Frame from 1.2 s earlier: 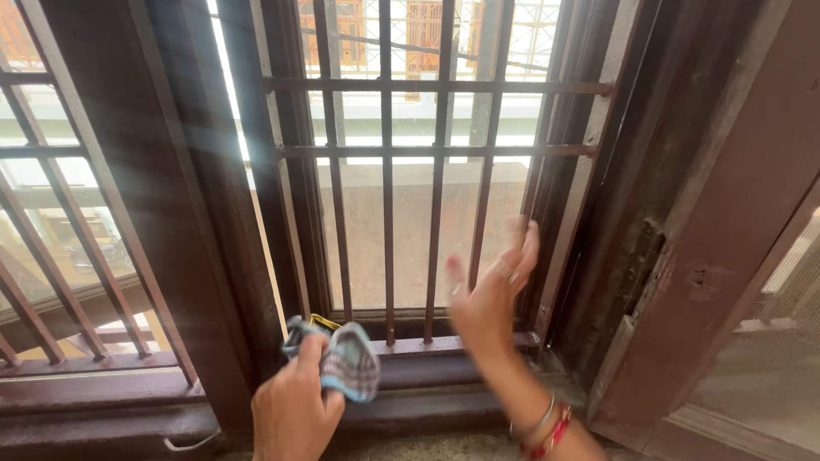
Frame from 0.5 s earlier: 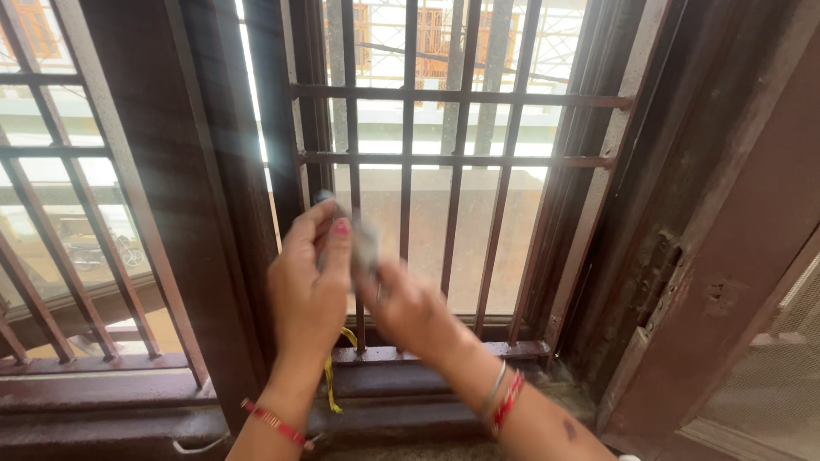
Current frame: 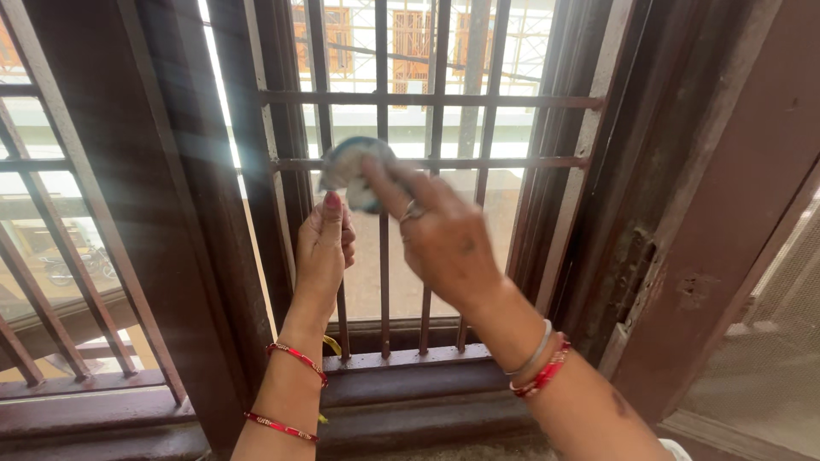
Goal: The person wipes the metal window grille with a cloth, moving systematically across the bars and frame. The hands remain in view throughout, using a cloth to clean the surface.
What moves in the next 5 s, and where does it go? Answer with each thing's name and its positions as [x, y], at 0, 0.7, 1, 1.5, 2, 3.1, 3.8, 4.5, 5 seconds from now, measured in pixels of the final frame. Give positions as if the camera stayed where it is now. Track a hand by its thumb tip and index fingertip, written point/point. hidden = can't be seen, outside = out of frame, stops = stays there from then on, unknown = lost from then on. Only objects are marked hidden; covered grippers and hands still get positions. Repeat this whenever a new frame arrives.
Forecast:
blue and grey checked cloth: [356, 172] [420, 209] [405, 342] [457, 272] [523, 184] [524, 340] [287, 168] [317, 342] [336, 249]
left hand: [332, 197]/[341, 233] [313, 210]/[272, 187] [324, 200]/[278, 189] [346, 214]/[284, 208] [348, 212]/[287, 210] [360, 221]/[265, 197] [325, 196]/[304, 153] [321, 350]/[307, 317] [349, 260]/[344, 241]
right hand: [410, 200]/[374, 164] [453, 239]/[423, 196] [434, 347]/[415, 338] [482, 305]/[464, 256] [524, 229]/[521, 186] [528, 367]/[530, 344] [504, 232]/[526, 197] [471, 232]/[462, 223] [546, 213]/[587, 180]

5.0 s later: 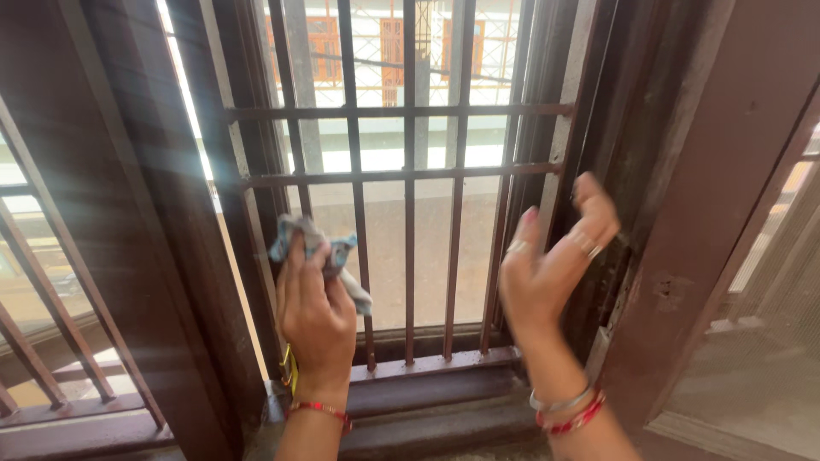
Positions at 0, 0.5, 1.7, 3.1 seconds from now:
blue and grey checked cloth: [320, 256] [348, 313] [387, 311] [461, 275]
left hand: [334, 267]/[328, 248] [351, 325]/[322, 282] [394, 327]/[383, 304] [456, 309]/[465, 286]
right hand: [533, 215]/[574, 181] [555, 197]/[535, 218] [555, 201]/[535, 220] [550, 202]/[535, 218]

